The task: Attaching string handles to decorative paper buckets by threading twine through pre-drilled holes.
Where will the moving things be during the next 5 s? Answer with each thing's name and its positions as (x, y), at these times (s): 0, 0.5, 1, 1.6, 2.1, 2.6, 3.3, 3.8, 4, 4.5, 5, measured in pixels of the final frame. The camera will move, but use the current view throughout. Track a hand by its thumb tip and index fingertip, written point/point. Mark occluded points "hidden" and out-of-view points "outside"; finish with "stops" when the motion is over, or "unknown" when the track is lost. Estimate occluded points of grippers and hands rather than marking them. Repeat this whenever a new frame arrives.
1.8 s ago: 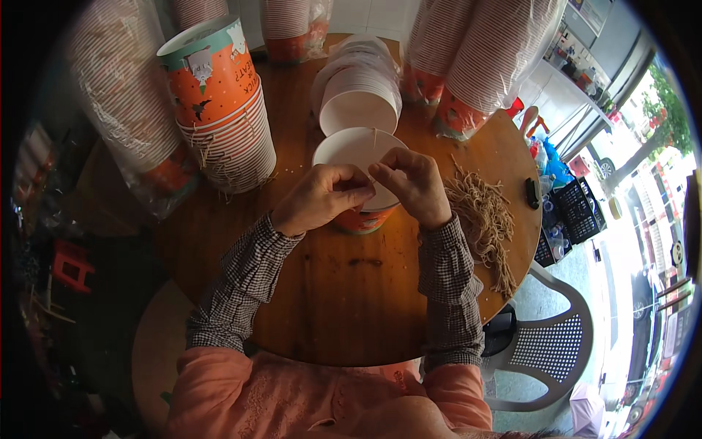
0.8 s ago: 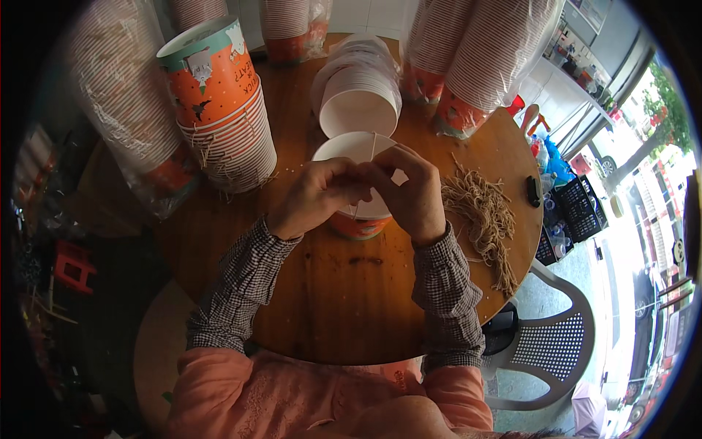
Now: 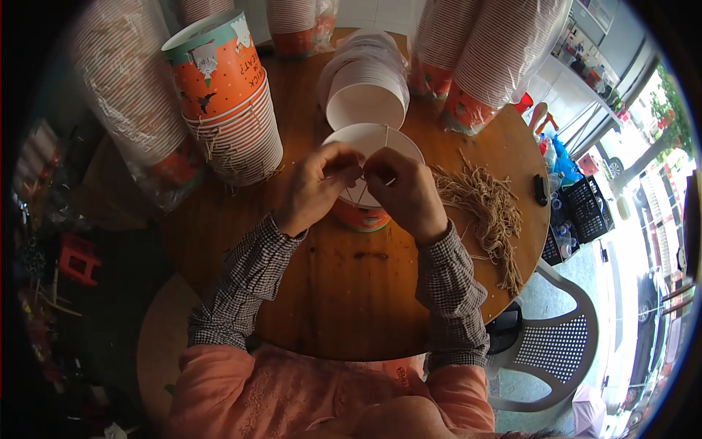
orange Halloween paper bucket: (370, 178) (361, 186) (366, 185) (356, 185) (355, 188) (358, 190) (365, 203) (361, 202) (361, 201) (345, 190) (366, 204)
piece of twine: (364, 181) (346, 186) (338, 185) (368, 186) (373, 185) (382, 170) (391, 172) (409, 189) (413, 188) (371, 180) hidden
left hand: (359, 169)/(363, 160) (338, 184)/(338, 178) (327, 175)/(337, 175) (340, 199)/(337, 194) (340, 217)/(338, 213) (372, 203)/(369, 197) (369, 204)/(369, 199) (348, 242)/(340, 244) (351, 243)/(348, 239) (349, 225)/(342, 213) (364, 251)/(360, 244)
right hand: (370, 178)/(369, 169) (354, 183)/(355, 173) (350, 185)/(348, 175) (379, 190)/(374, 182) (386, 181)/(387, 178) (380, 192)/(379, 184) (381, 199)/(383, 181) (426, 183)/(430, 177) (432, 182)/(436, 174) (374, 257)/(364, 239) (418, 218)/(427, 195)

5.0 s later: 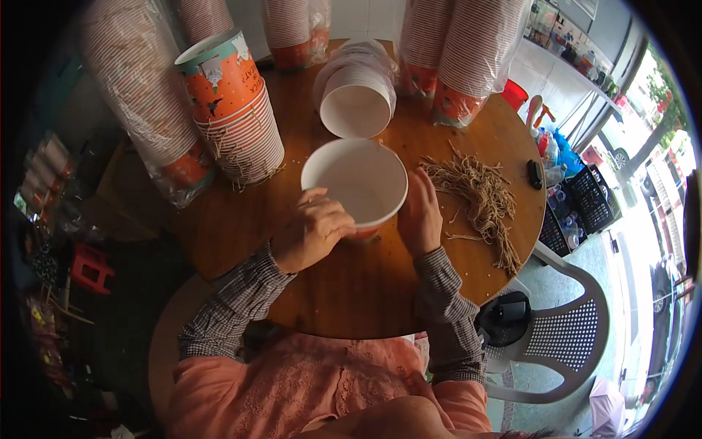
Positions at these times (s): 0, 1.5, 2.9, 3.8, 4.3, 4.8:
orange Halloween paper bucket: (354, 189) (221, 82) stops
orange Halloween paper bucket: (353, 108) (353, 108) (355, 124) (330, 139) stops
piece of twine: hidden hidden hidden (445, 206) (408, 208) (392, 203)
left hand: (352, 228)/(348, 221) (287, 170)/(290, 173) (327, 147)/(320, 145) (331, 193)/(326, 203) (350, 202)/(347, 213) (339, 202)/(338, 208)
right hand: (405, 201)/(411, 179) (407, 181)/(406, 178) (397, 158)/(404, 137) (424, 217)/(420, 212) (360, 210)/(361, 207) (452, 185)/(458, 191)

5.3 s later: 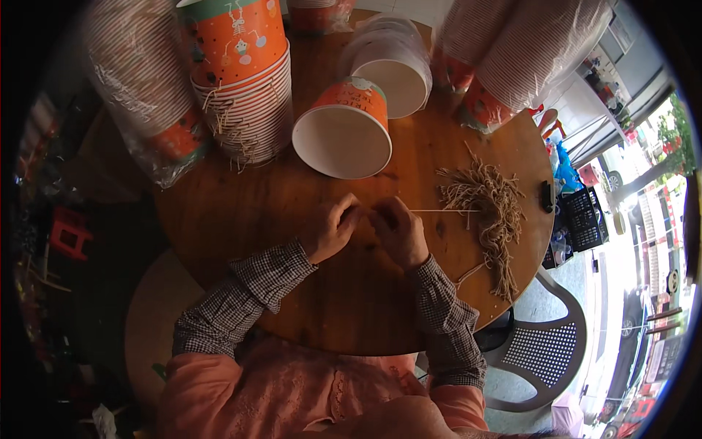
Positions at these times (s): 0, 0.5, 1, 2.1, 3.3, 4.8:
orange Halloween paper bucket: (344, 130) (344, 130) (344, 130) (344, 130) (367, 133) (356, 139)
piece of twine: (428, 211) (431, 218) (431, 213) (430, 215) (428, 200) (420, 198)
left hand: (361, 210)/(359, 211) (365, 215)/(363, 212) (354, 191)/(357, 210) (368, 203)/(366, 199) (345, 197)/(347, 177) (352, 194)/(352, 177)
right hand: (375, 215)/(376, 209) (375, 219)/(380, 215) (377, 213)/(381, 216) (377, 207)/(376, 211) (371, 182)/(370, 177) (360, 184)/(364, 177)

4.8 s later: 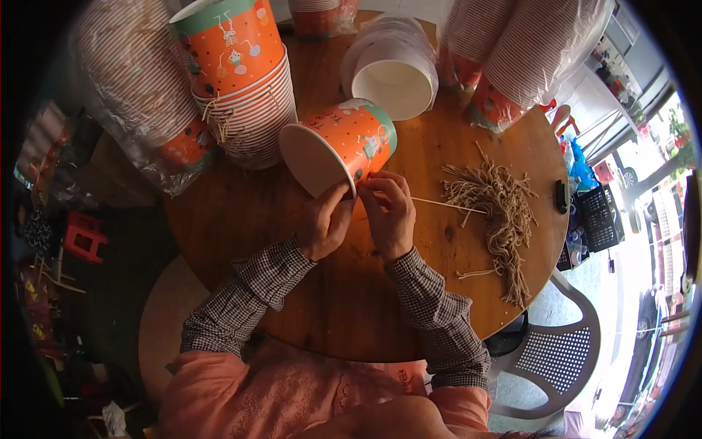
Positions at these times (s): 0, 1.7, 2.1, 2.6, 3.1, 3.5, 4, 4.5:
orange Halloween paper bucket: (338, 148) (319, 140) (310, 142) (314, 142) (315, 141) (325, 143) (336, 147) (330, 149)
piece of twine: (426, 201) (366, 244) (357, 250) (354, 252) (356, 249) (387, 212) (394, 213) (386, 217)
left hand: (355, 198)/(355, 181) (358, 183)/(361, 184) (349, 183)/(355, 180) (361, 190)/(362, 190) (362, 160)/(367, 155) (377, 176)/(378, 171) (380, 191)/(380, 190) (378, 186)/(381, 186)
right hand: (364, 188)/(368, 180) (380, 211)/(380, 191) (351, 219)/(352, 208) (367, 188)/(354, 185) (376, 202)/(373, 197) (390, 200)/(391, 195) (405, 188)/(404, 183) (397, 194)/(398, 185)

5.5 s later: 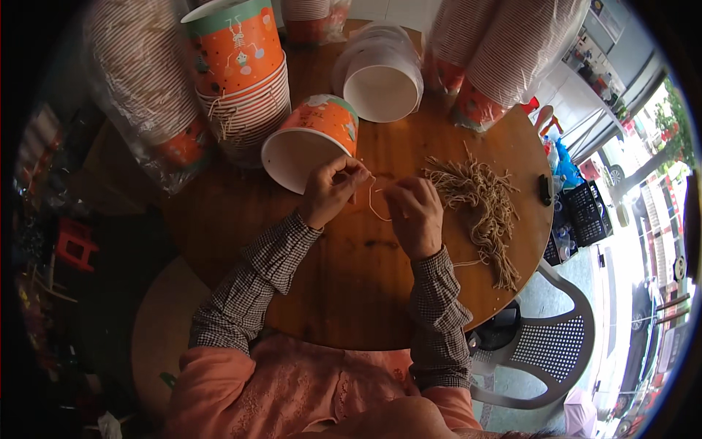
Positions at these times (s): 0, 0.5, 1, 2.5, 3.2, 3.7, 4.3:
orange Halloween paper bucket: (313, 143) (321, 143) (316, 146) (330, 149) (330, 150) (329, 150) (321, 147)
piece of twine: (373, 204) (375, 214) (374, 215) (373, 210) (377, 211) (377, 209) (357, 207)
left hand: (366, 173)/(367, 176) (375, 183)/(377, 187) (374, 178)/(374, 182) (366, 176)/(373, 181) (366, 172)/(368, 170) (357, 169)/(360, 169) (344, 172)/(345, 172)
right hand: (395, 193)/(395, 189) (385, 185)/(384, 180) (381, 189)/(383, 183) (377, 189)/(378, 181) (393, 185)/(389, 185) (396, 185)/(393, 189) (369, 200)/(370, 203)

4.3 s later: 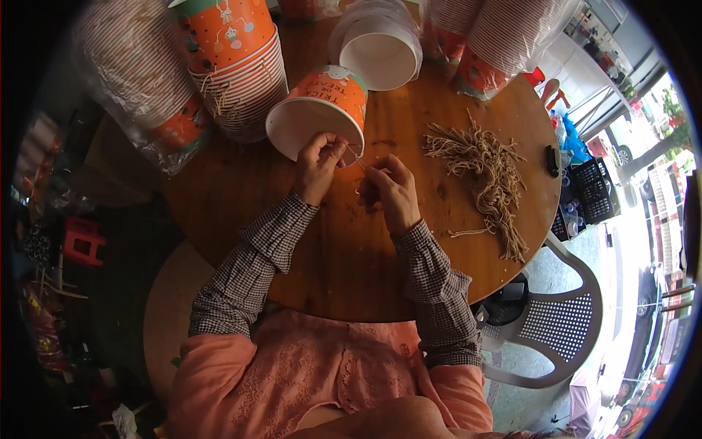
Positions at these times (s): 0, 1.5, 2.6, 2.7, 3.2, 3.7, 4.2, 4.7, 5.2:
orange Halloween paper bucket: (320, 116) (319, 114) (371, 120) (366, 134) (337, 176) (343, 178) stops
piece of twine: (360, 176) (361, 203) (363, 213) (355, 192) (411, 192) (386, 196) (415, 204) (419, 233) (419, 231)
left hand: (345, 141)/(346, 141) (365, 147)/(371, 153) (329, 144)/(332, 143) (320, 128)/(319, 128) (318, 123)/(323, 113) (419, 243)/(408, 226) (413, 227)/(410, 226) (418, 232)/(414, 228) (421, 227)/(405, 225)
right hand: (372, 168)/(372, 171) (374, 254)/(374, 257) (391, 267)/(386, 263) (426, 255)/(421, 244) (498, 214)/(498, 205) (454, 208)/(453, 202) (440, 225)/(441, 217) (429, 235)/(429, 232) (426, 235)/(427, 231)

